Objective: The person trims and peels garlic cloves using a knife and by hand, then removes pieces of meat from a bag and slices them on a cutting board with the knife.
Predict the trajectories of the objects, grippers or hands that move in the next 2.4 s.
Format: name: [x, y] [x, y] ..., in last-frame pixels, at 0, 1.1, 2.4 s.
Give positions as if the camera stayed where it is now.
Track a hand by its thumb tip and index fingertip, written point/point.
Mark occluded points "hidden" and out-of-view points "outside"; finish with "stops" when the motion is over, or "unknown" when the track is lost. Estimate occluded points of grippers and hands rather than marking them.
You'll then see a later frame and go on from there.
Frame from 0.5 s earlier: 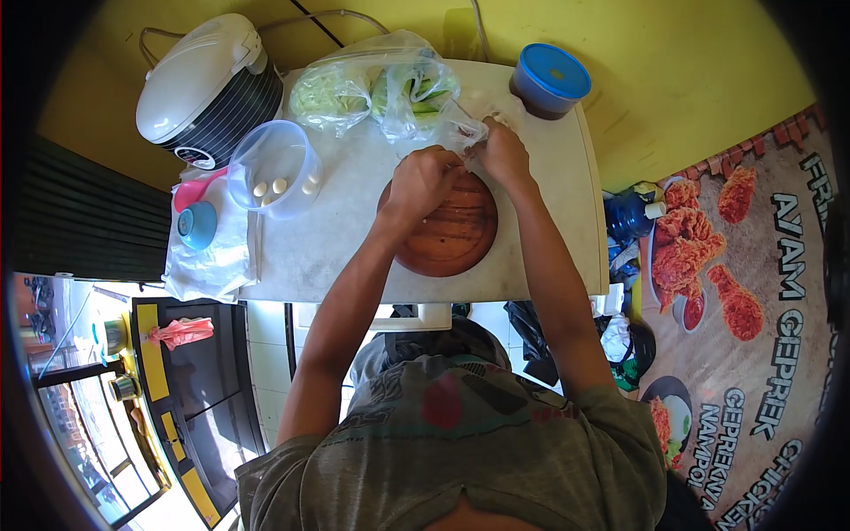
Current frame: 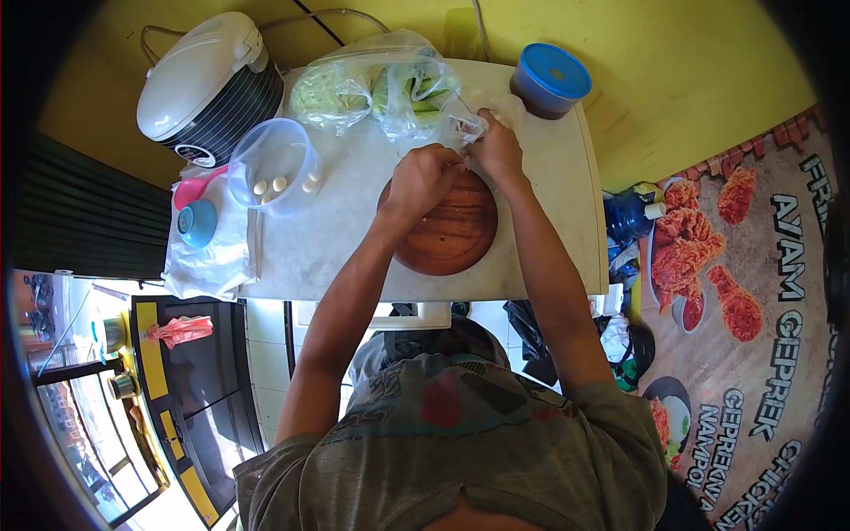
small clear plastic bag of garlic: [467, 129] [480, 133] [486, 136]
left hand: [459, 167]/[454, 161] [456, 163]/[454, 157] [431, 194]/[428, 190]
right hand: [467, 144]/[473, 128] [487, 128]/[496, 114] [435, 210]/[444, 213]

